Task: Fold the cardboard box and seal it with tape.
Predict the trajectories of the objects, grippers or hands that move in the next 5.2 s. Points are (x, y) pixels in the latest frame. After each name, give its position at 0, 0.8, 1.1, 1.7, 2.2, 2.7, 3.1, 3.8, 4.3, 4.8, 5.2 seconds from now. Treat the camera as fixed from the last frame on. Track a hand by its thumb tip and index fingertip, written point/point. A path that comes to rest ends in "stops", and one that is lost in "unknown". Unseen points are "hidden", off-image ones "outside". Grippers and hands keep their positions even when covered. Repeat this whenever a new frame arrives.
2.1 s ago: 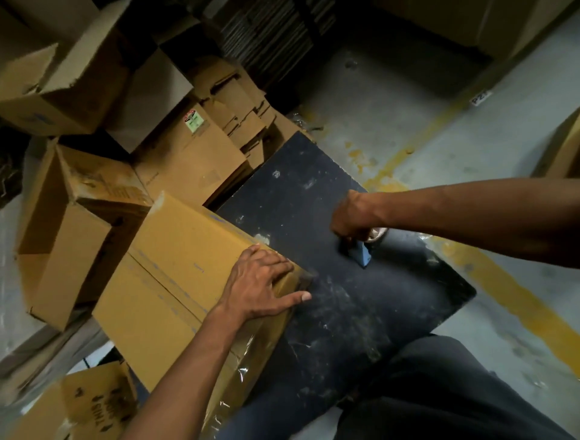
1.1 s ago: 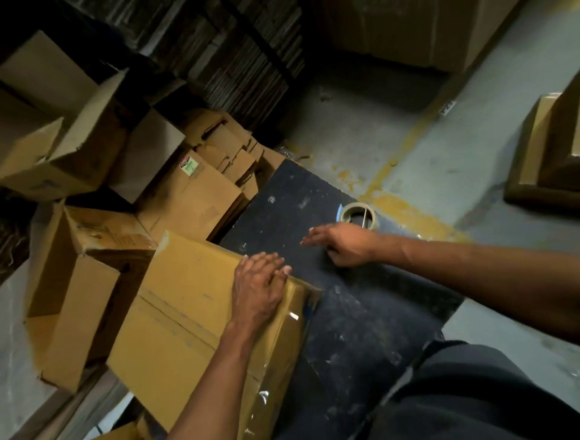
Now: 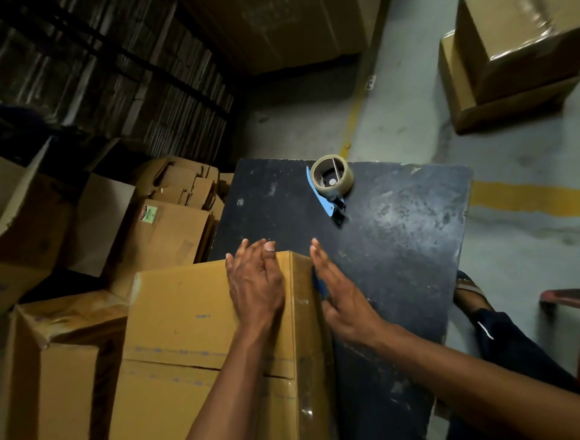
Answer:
yellow-brown cardboard box with barcode: (222, 354) (228, 355) (230, 354) (227, 359) (229, 365) (225, 372) (214, 388) (195, 373) (194, 354) (197, 351) (201, 351)
left hand: (265, 246)/(270, 242) (267, 245)/(269, 240) (267, 246)/(270, 241) (266, 246)/(268, 242) (265, 247)/(265, 241) (265, 247)/(266, 242) (248, 252)/(249, 240) outside/(253, 419) outside/(261, 394) outside/(261, 395) outside/(260, 394)
right hand: (328, 299)/(315, 246) (297, 259)/(293, 251) (310, 252)/(305, 246) (297, 261)/(289, 241) (290, 294)/(284, 242) (289, 321)/(287, 236) (294, 356)/(279, 270) (270, 338)/(240, 295) (295, 361)/(242, 294) (297, 392)/(250, 333) (294, 417)/(247, 356)

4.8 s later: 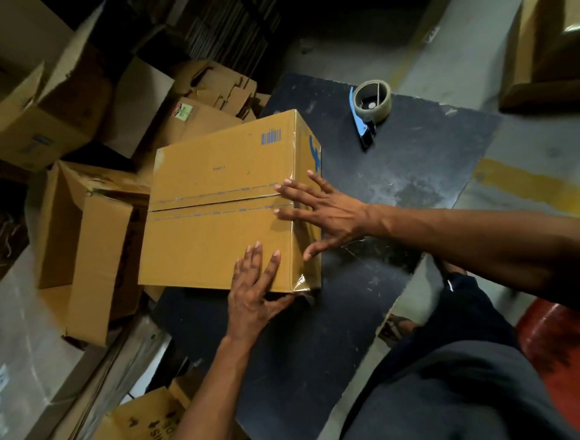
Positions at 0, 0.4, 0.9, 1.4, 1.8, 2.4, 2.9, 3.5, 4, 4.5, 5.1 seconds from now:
yellow-brown cardboard box with barcode: (232, 204) (236, 205) (236, 205) (235, 205) (238, 203) (241, 202) (236, 204) (231, 208) (245, 233) (249, 243) (248, 119)
left hand: (294, 289)/(273, 252) (300, 290)/(273, 250) (313, 302)/(272, 248) (310, 297)/(273, 248) (308, 285)/(268, 245) (301, 263)/(264, 243) (294, 278)/(275, 249) (274, 260)/(271, 248) (196, 273)/(188, 273) (186, 284)/(184, 291) (142, 118)/(107, 130)
right hand: (302, 253)/(276, 203) (296, 269)/(268, 221) (292, 272)/(271, 226) (292, 283)/(273, 228) (318, 272)/(274, 227) (303, 281)/(272, 223) (292, 273)/(272, 230) (291, 275)/(275, 232) (223, 175)/(232, 152) (240, 185)/(247, 157) (321, 3)/outside

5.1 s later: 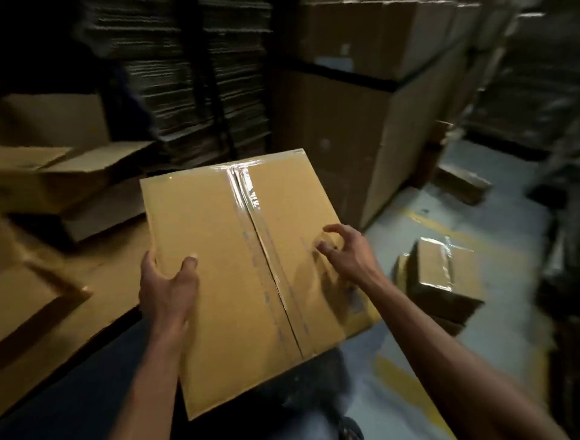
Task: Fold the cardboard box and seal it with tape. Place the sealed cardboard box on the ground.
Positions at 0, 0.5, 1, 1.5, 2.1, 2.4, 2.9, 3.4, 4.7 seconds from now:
yellow-brown cardboard box with barcode: (256, 277) (466, 244) (552, 231) (516, 215) (489, 220) (483, 222) (490, 224) (490, 223) (517, 219)
left hand: (196, 252)/(156, 243) (407, 219)/(400, 217) (490, 219)/(486, 221) (475, 214)/(469, 218) (449, 229)/(445, 231) (446, 236)/(442, 236) (452, 238)/(448, 238) (450, 237)/(443, 236) (440, 266)/(442, 264)
right hand: (317, 240)/(322, 229) (501, 238)/(502, 236) outside (534, 235)/(535, 235) (500, 246)/(500, 247) (495, 252)/(496, 250) (502, 254)/(502, 254) (502, 252)/(501, 254) (458, 262)/(459, 261)

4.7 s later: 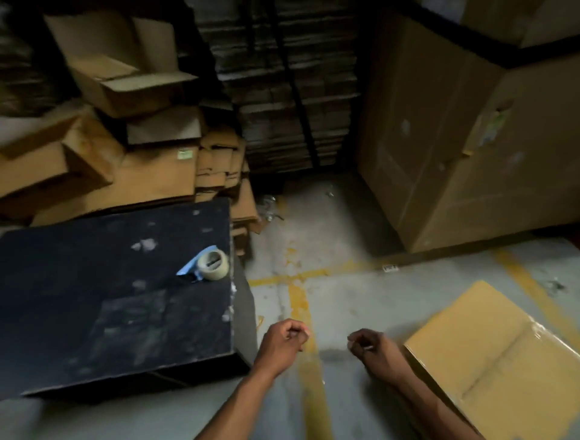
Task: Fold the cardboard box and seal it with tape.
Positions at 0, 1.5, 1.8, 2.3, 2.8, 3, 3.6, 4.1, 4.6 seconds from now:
brown boAt cardboard box: (56, 163) (56, 163) (58, 164) (68, 166) (53, 184) (64, 184) (68, 225) (35, 272) (90, 281)
left hand: (305, 334)/(308, 333) outside outside outside outside outside outside outside outside
right hand: (352, 350)/(350, 350) (25, 188)/(21, 175) (29, 178)/outside (33, 181)/(15, 160) outside outside outside outside outside

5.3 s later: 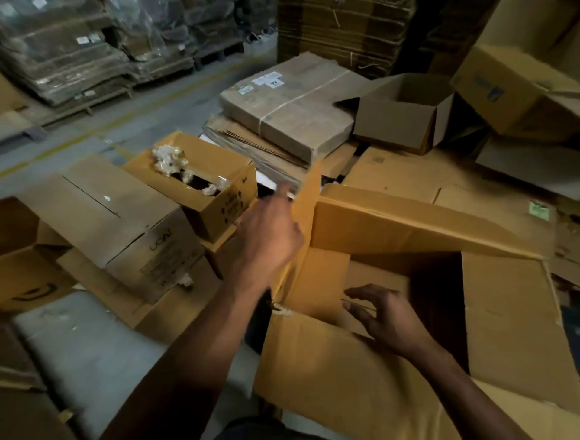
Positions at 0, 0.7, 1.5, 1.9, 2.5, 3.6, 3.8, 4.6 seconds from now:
brown boAt cardboard box: (412, 313) (447, 351) (469, 366) (411, 318) (410, 292) (410, 325) (412, 310) (443, 293)
left hand: (297, 222)/(287, 186) (361, 337)/(336, 315) (375, 348)/(375, 333) (359, 316)/(361, 297) (308, 169)/(309, 191) (319, 288)/(315, 277) (328, 259)/(323, 256) (486, 318)/(478, 269)
right hand: (345, 303)/(343, 291) outside/(445, 393) (520, 373)/(505, 386) (453, 347)/(456, 334) (370, 304)/(356, 229) (414, 339)/(421, 309) (431, 350)/(443, 319) outside

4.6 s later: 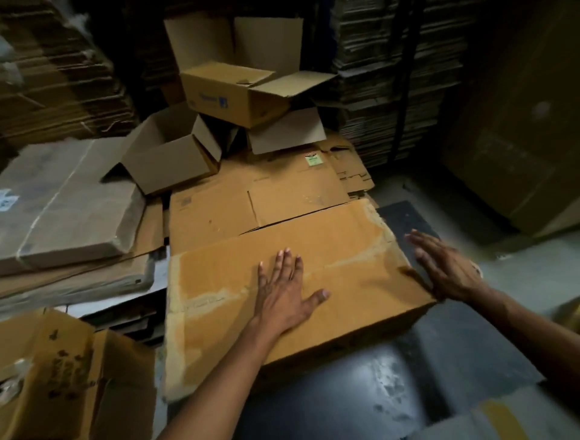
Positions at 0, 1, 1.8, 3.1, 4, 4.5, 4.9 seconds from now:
blue tape dispenser with tape roll: (476, 270) (446, 212) (248, 261) (220, 294) (217, 304) (221, 311) (220, 316)
brown boAt cardboard box: (290, 295) (296, 293) (321, 284) (323, 291) stops
left hand: (325, 288)/(297, 253) (354, 257)/(337, 238) (211, 299)/(197, 279) (187, 298)/(204, 299) (165, 333)/(169, 337) (188, 340)/(192, 342) (203, 336)/(210, 343)
right hand: (416, 248)/(405, 234) (453, 211)/(457, 203) (266, 277)/(252, 248) (250, 306)/(224, 274) (243, 313)/(213, 295) (249, 317)/(218, 304) (246, 320)/(215, 309)

